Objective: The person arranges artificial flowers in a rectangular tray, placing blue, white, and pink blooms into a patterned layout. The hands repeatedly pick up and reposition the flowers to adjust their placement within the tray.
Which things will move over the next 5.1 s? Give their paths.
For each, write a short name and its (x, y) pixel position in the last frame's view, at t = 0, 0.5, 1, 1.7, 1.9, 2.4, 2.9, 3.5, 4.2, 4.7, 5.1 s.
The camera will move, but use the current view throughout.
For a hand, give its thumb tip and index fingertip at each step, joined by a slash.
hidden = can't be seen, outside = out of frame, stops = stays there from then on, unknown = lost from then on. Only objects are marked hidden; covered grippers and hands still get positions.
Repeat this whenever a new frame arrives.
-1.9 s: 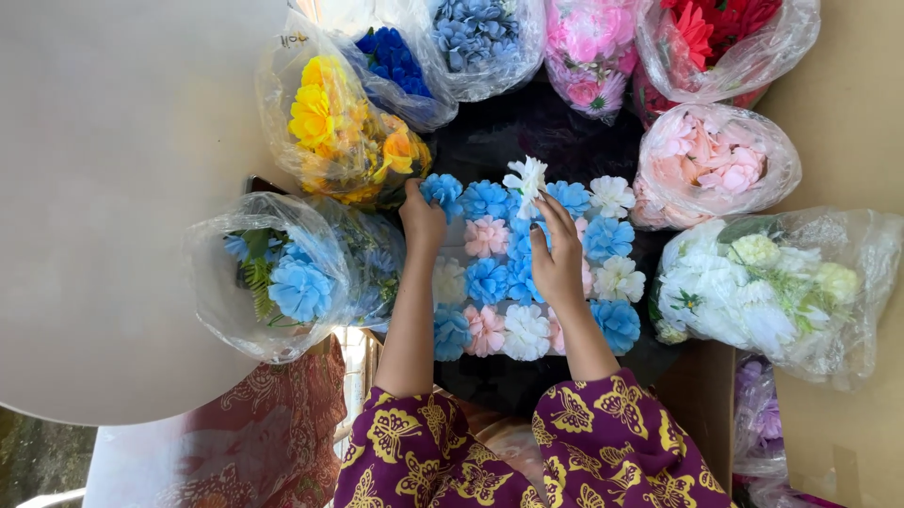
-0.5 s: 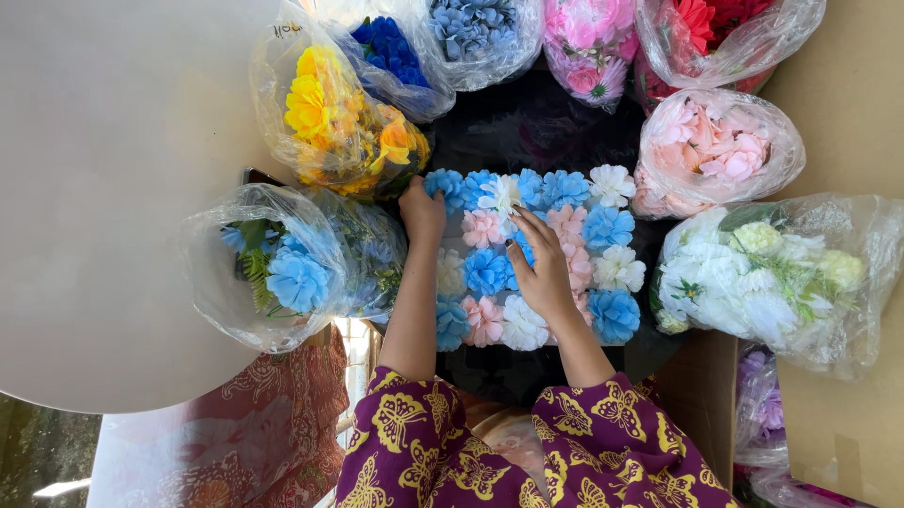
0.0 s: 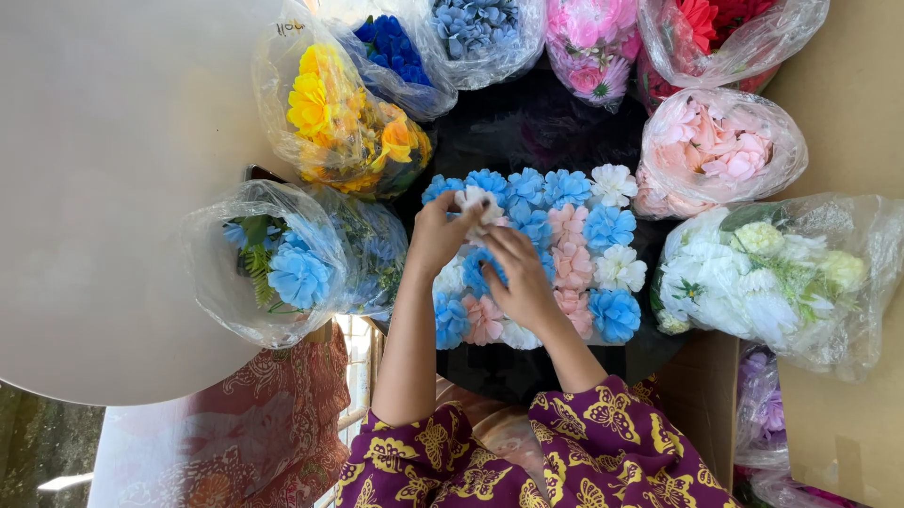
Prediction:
white artificial flower: (477, 209) (417, 210) (441, 224) (456, 231) (450, 231) (438, 231) stops
white artificial flower: (613, 185) (613, 185) (613, 185) (613, 185) (613, 185) (613, 185) (623, 192) (612, 185) (622, 215) stops
blue artificial flower: (609, 227) (609, 227) (609, 227) (609, 227) (609, 227) (609, 227) (615, 235) (629, 226) (698, 210) (666, 207) (618, 169)
left hand: (478, 205)/(469, 203) (401, 217)/(402, 200) (430, 235)/(419, 203) (441, 227)/(443, 199) (456, 235)/(453, 209) (532, 274)/(530, 245) (612, 189)/(590, 167) (595, 181)/(586, 178) (599, 219)/(602, 210) (643, 216)/(631, 201) (593, 174)/(587, 168)
right hand: (486, 260)/(476, 234) (455, 231)/(447, 227) (465, 218)/(449, 215) (486, 230)/(459, 202) (530, 241)/(503, 205) (627, 245)/(625, 226) (606, 240)/(613, 237) (626, 231)/(625, 233) (680, 214)/(696, 209) (651, 212)/(664, 209) (606, 244)/(609, 225)

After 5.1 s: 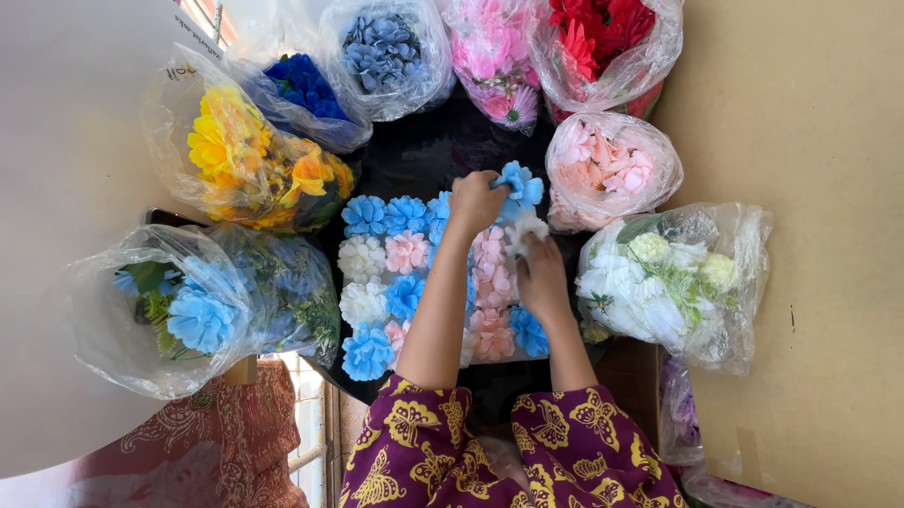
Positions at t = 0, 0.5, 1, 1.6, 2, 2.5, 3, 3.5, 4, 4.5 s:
blue artificial flower: (517, 188) (523, 196) (534, 206) (520, 191) (531, 205) (540, 205) (533, 207) stops
left hand: (506, 191)/(502, 184) (502, 198)/(504, 200) (514, 208)/(516, 197) (504, 193)/(507, 193) (512, 206)/(512, 201) (542, 212)/(520, 199) (511, 206)/(516, 202) (478, 188)/(482, 175) (494, 232)/(462, 192) (476, 246)/(458, 222)
right hand: (520, 260)/(523, 241) (521, 262)/(515, 243) (518, 264)/(513, 245) (518, 266)/(513, 246) (520, 267)/(514, 247) (519, 267)/(514, 247) (520, 267)/(515, 247) (528, 260)/(521, 237) (532, 252)/(528, 227) (539, 267)/(529, 240)

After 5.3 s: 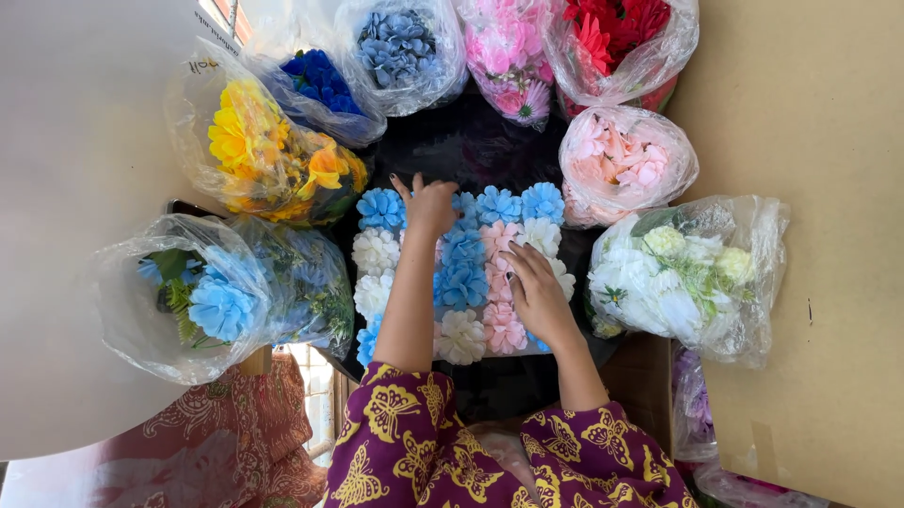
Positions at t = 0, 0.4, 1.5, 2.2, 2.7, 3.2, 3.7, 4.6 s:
left hand: (458, 215)/(455, 191) (461, 216)/(455, 212) (438, 294)/(439, 282) (434, 340)/(438, 333) (388, 345)/(389, 331) (378, 351)/(361, 331) (368, 347)/(364, 337) (350, 349)/(350, 356)
right hand: (512, 277)/(499, 255) (513, 277)/(500, 256) (539, 291)/(528, 261) (526, 318)/(512, 290) (529, 311)/(512, 282) (557, 308)/(541, 282) (518, 334)/(497, 313) (521, 315)/(512, 295)

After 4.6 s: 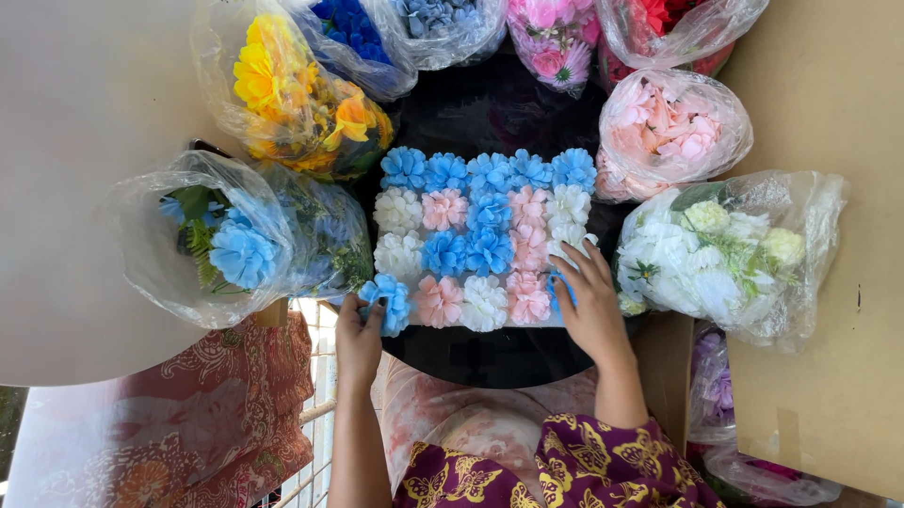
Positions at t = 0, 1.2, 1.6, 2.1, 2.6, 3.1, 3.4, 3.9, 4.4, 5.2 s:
blue artificial flower: (384, 302) (538, 247) (538, 250) (528, 251) stops
pale pink artificial flower: (528, 247) (605, 236) (606, 237) (585, 244) (414, 297) (395, 309) (396, 308) (390, 304) (386, 301) (382, 284)
blue artificial flower: (559, 295) (559, 295) (559, 295) (559, 295) (559, 295) (560, 300) (562, 302) (560, 299) (564, 290) (418, 304)
left hand: (378, 303)/(377, 311) (523, 244)/(526, 225) (517, 253)/(527, 232) (530, 239)/(524, 230) (408, 306)/(414, 305) (393, 311)/(392, 315) (397, 310)/(379, 308) (395, 311)/(377, 289) (396, 306)/(378, 285) (407, 311)/(417, 301)
right hand: (555, 278)/(548, 258) (613, 249)/(612, 244) (615, 251)/(614, 244) (592, 256)/(592, 251) (489, 297)/(479, 279) (562, 283)/(557, 272) (569, 304)/(570, 285) (571, 301)/(573, 285) (582, 291)/(582, 267) (480, 224)/(478, 208)

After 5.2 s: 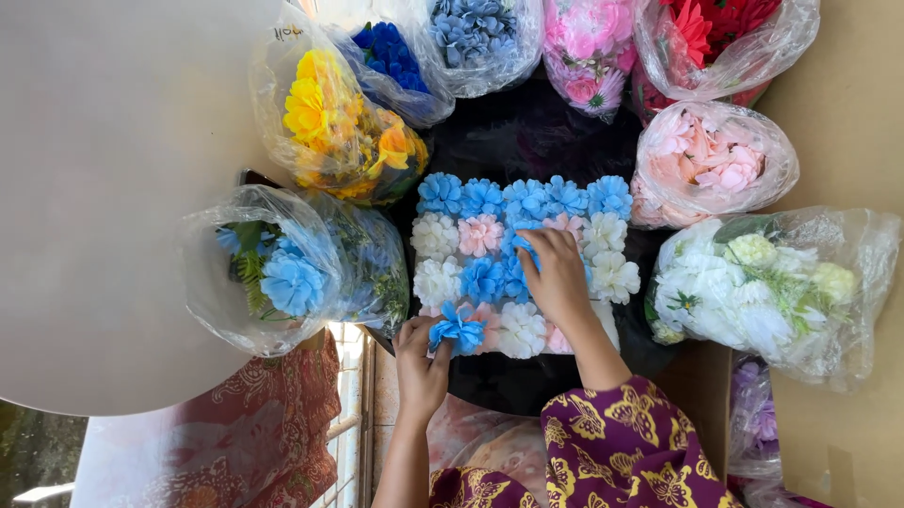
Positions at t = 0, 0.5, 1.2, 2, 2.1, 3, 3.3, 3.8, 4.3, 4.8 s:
blue artificial flower: (456, 329) (433, 326) (475, 219) (485, 224) stops
pale pink artificial flower: (480, 234) (482, 227) (615, 312) (610, 314) (606, 312) (599, 314) (596, 318) (604, 318) stops
blue artificial flower: (482, 278) (482, 278) (482, 278) (482, 278) (482, 278) (476, 268) (477, 272) (468, 261) (483, 265) (523, 241)
left hand: (445, 334)/(455, 325) (427, 340)/(429, 328) (465, 223)/(459, 216) (480, 227)/(474, 219) (474, 232)/(469, 226) (474, 267)/(463, 254) (474, 280)/(465, 273) (457, 269)/(454, 273) (474, 274)/(464, 261) (512, 244)/(502, 229)
right hand: (520, 249)/(518, 232) (501, 234)/(506, 228) (629, 316)/(640, 301) (618, 316)/(630, 301) (616, 315)/(630, 301) (605, 317)/(618, 299) (612, 301)/(619, 289) (594, 256)/(593, 238) (570, 238)/(560, 238) (588, 237)/(577, 231)

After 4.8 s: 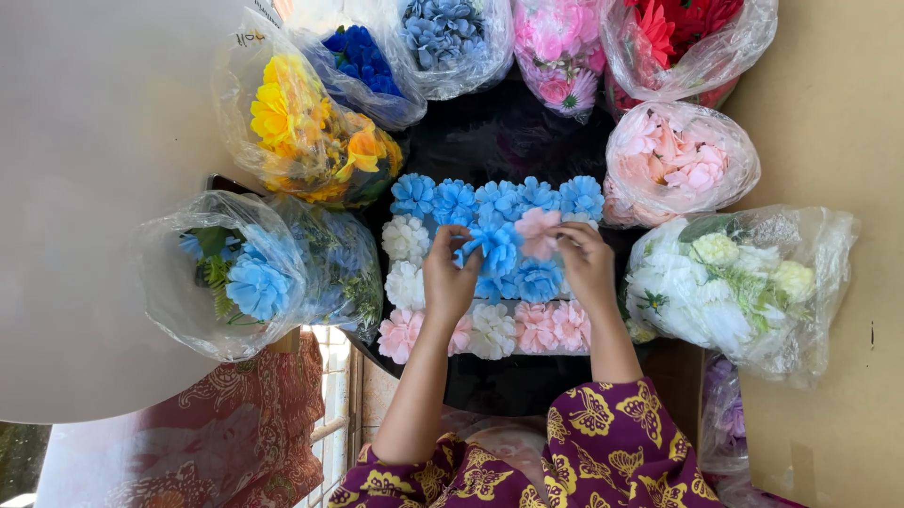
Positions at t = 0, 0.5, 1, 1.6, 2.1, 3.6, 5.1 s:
blue artificial flower: (492, 247) (531, 229) stops
pale pink artificial flower: (538, 231) (600, 250) (594, 259) (577, 260) (475, 294) (437, 338) (501, 317)
white artificial flower: (490, 330) (490, 330) (490, 330) (490, 330) (490, 330) (458, 263) (447, 272)
left hand: (480, 250)/(469, 236) (517, 229)/(515, 210) (520, 227)/(516, 204) (529, 225)/(521, 211) (471, 308)/(467, 287) (419, 367)/(425, 348) (498, 318)/(487, 310)
right hand: (558, 241)/(547, 234) (626, 257)/(615, 251) (614, 265)/(605, 257) (597, 275)/(589, 264) (499, 321)/(495, 293) (477, 261)/(467, 242) (556, 330)/(550, 320)

